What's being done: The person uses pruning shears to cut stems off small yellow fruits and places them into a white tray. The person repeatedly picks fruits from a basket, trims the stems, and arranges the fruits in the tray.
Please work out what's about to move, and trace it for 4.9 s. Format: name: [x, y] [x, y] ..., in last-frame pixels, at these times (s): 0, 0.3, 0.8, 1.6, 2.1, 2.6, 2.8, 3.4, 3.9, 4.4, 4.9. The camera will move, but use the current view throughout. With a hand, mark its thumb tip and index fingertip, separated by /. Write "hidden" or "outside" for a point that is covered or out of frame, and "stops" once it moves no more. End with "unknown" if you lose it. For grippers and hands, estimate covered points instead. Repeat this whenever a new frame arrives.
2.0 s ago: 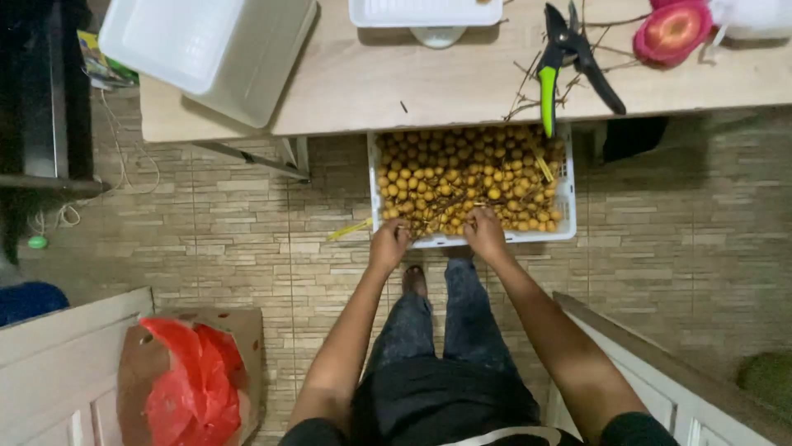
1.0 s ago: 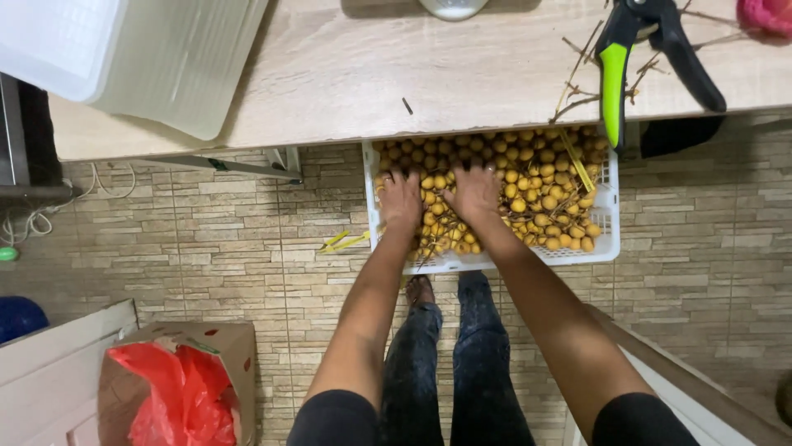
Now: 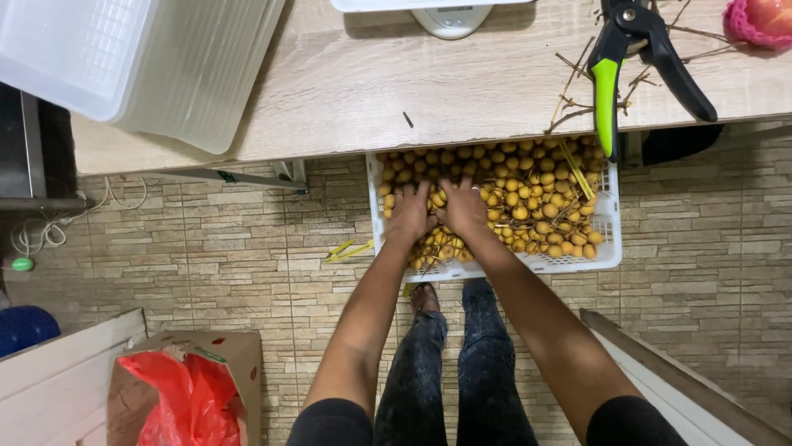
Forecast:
green and black pruning shears: [632, 50] [632, 50] [632, 50] [632, 50] [632, 50] [632, 50] [632, 50] [632, 50] [641, 29] [643, 48] outside
bunch of yellow longans on stems: [437, 208] [437, 210] [439, 217] [476, 217] [749, 10] outside outside outside outside outside outside
left hand: [436, 224]/[427, 184] [436, 228]/[429, 194] [435, 231]/[437, 207] [469, 234]/[472, 197] [586, 107]/[590, 32] [593, 34]/outside [594, 32]/outside [585, 48]/outside [537, 79]/[528, 24] [563, 40]/[563, 29] [584, 16]/[566, 13]
right hand: [438, 213]/[442, 185] [438, 223]/[440, 190] [442, 228]/[439, 204] [479, 232]/[482, 209] [582, 100]/[586, 66] [583, 42]/[582, 7] [587, 34]/outside [655, 30]/outside [583, 107]/[628, 86] [602, 94]/[630, 89] outside/[738, 22]

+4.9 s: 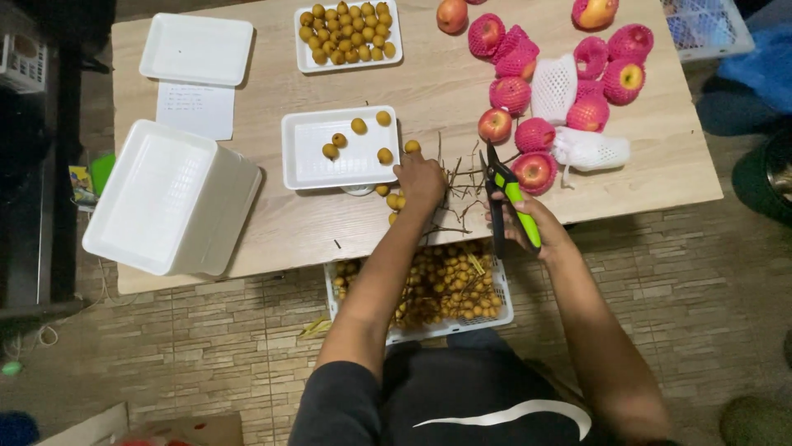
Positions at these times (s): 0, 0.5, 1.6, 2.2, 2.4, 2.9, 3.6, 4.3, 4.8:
green and black pruning shears: [505, 196] [493, 205] [485, 207] [483, 207] [486, 209] [501, 205] [487, 202] stops
bunch of yellow longans on stems: [406, 183] [426, 201] stops
round yellow longan: hidden [449, 157] [449, 169] [342, 150] [308, 143] stops
pair of yellow longans: hidden hidden hidden hidden hidden hidden [447, 149] [461, 158] [422, 146]
left hand: [438, 174]/[429, 171] [447, 167]/[446, 145] [451, 178]/[445, 155] [351, 157]/[345, 137] [416, 153]/[418, 136] [426, 145]/[422, 143] [442, 155]/[443, 127] [452, 165]/[468, 144] [425, 157]/[418, 130]
right hand: [512, 205]/[491, 193] [490, 224]/[492, 191] [489, 222]/[483, 200] [496, 229]/[478, 197] [496, 231]/[477, 205] [509, 232]/[490, 208] [486, 226]/[477, 195] [488, 223]/[480, 197] [493, 222]/[482, 197]

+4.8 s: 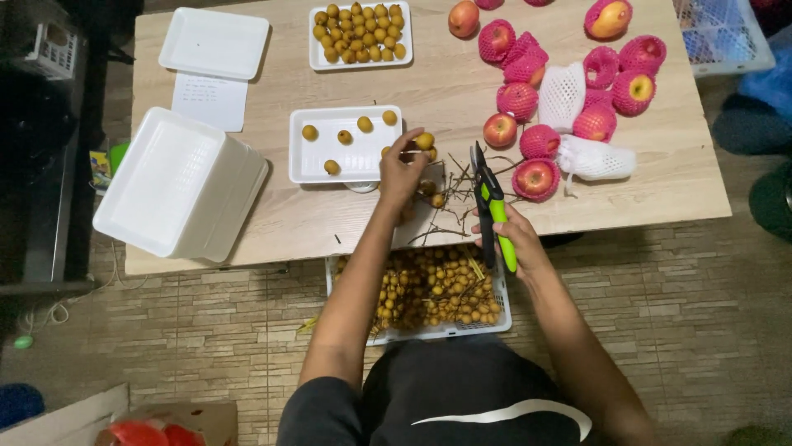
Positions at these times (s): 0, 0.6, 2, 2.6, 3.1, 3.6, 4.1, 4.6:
green and black pruning shears: [490, 201] [488, 208] [490, 222] [474, 238] [479, 227] [476, 223] [491, 240] [474, 258]
bunch of yellow longans on stems: [424, 193] [424, 193] [423, 196] [436, 196] [446, 200] [446, 200] [451, 205] [441, 209]
pair of yellow longans: [426, 145] hidden [359, 163] stops
left hand: [429, 157]/[424, 129] [362, 149]/[363, 146] [429, 198]/[418, 181] [443, 189]/[437, 172] [452, 197]/[447, 176] [446, 193]/[441, 172] [442, 207]/[441, 187] [433, 223]/[419, 211]
right hand: [492, 224]/[483, 199] [493, 228]/[482, 205] [495, 250]/[482, 220] [482, 263]/[468, 234] [480, 244]/[472, 220] [477, 242]/[472, 220] [497, 257]/[486, 233] [479, 272]/[466, 250]

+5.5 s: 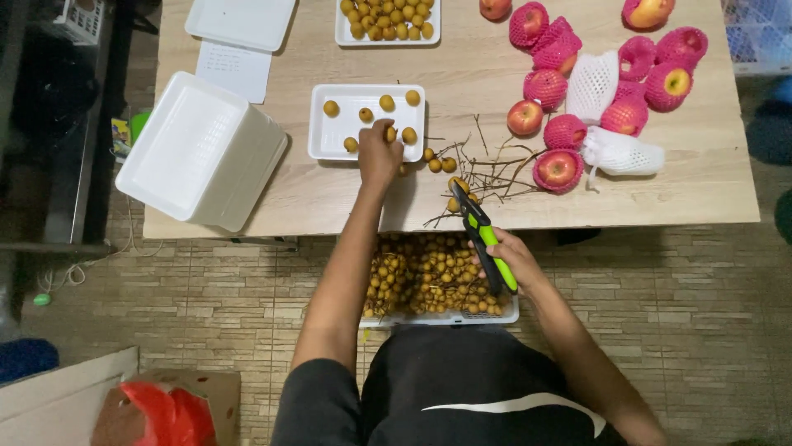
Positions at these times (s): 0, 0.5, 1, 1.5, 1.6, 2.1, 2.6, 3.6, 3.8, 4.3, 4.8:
green and black pruning shears: [480, 230] [480, 230] [506, 212] [498, 228] [495, 234] [488, 240] [488, 237] [502, 238] [496, 245] [488, 240] [478, 232]
bunch of yellow longans on stems: [459, 193] [459, 193] [459, 193] [466, 197] [466, 192] [465, 186] [467, 188] [469, 181] [470, 179] [456, 179] [443, 180]
left hand: [395, 144]/[391, 123] [389, 121]/[388, 109] [422, 148]/[416, 135] [465, 205]/[466, 180] [464, 199]/[466, 179] [460, 197]/[458, 174] [463, 200]/[464, 177] [455, 179]/[456, 169] [457, 182]/[458, 166] [443, 180]/[450, 176] [451, 189]/[445, 172]
right hand: [484, 249]/[475, 227] [485, 250]/[473, 225] [505, 229]/[500, 208] [499, 246]/[493, 225] [497, 253]/[488, 231] [489, 256]/[481, 233] [486, 256]/[484, 232] [505, 256]/[498, 234] [498, 256]/[491, 236] [489, 252]/[482, 233] [478, 247]/[472, 227]

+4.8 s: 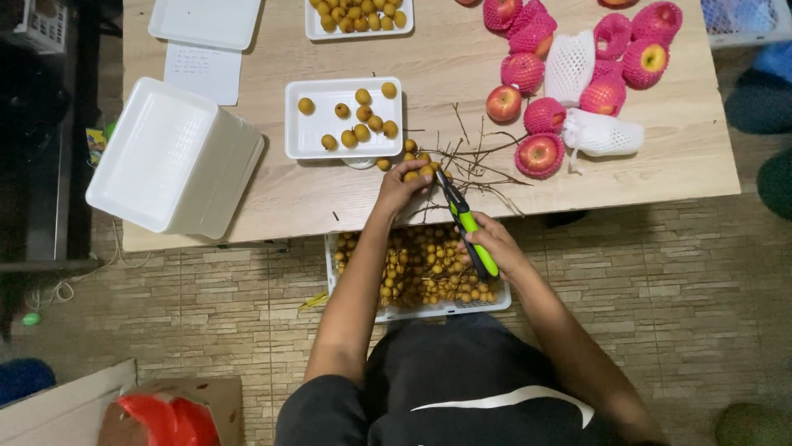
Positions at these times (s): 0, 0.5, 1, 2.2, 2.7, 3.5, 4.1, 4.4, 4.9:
green and black pruning shears: [463, 219] [459, 216] [463, 207] [469, 199] [481, 206] [473, 227] [463, 230] [462, 231] [457, 231]
bunch of yellow longans on stems: [424, 170] [424, 169] [428, 164] [435, 164] [435, 164] [443, 166] [437, 163] stops
round yellow longan: [426, 172] [426, 168] [428, 162] [342, 111] [341, 102] stops
round yellow longan: [411, 177] [411, 174] [412, 169] hidden [321, 130] stops
left hand: [434, 178]/[427, 161] [436, 181]/[430, 158] [433, 174]/[432, 152] [337, 124]/[334, 107] [425, 156]/[422, 150] [439, 170]/[435, 161] [430, 171]/[429, 169] [430, 185]/[419, 168] [422, 186]/[421, 185]
right hand: [464, 235]/[457, 215] [460, 231]/[455, 210] [461, 224]/[457, 205] [468, 213]/[462, 196] [479, 220]/[473, 202] [479, 246]/[469, 221] [469, 243]/[456, 227] [468, 244]/[455, 229] [461, 241]/[449, 224]

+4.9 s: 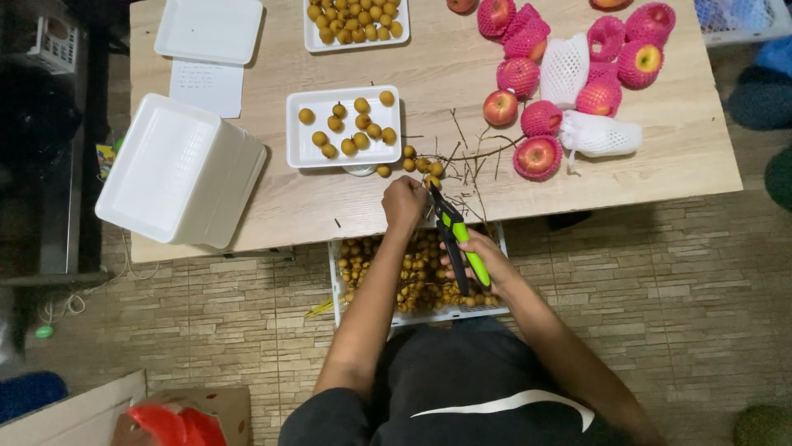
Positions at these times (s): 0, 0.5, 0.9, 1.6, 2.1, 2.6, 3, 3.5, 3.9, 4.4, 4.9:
green and black pruning shears: [455, 234] [457, 225] [458, 222] [461, 217] [464, 223] [467, 213] [466, 209] [469, 208] stops
left hand: [421, 191]/[420, 190] [427, 187]/[427, 187] [425, 186]/[429, 185] [433, 188]/[433, 187] [427, 181]/[426, 179] [429, 178]/[431, 177] [429, 182]/[435, 181] [433, 184]/[433, 181] [434, 182]/[433, 180] [436, 183]/[434, 182] [440, 186]/[439, 185]
right hand: [459, 244]/[447, 228] [461, 235]/[448, 227] [463, 229]/[450, 224] [471, 224]/[454, 221] [470, 231]/[458, 223] [472, 223]/[460, 211] [469, 218]/[458, 205] [468, 219]/[461, 202] [476, 218]/[464, 203] stops

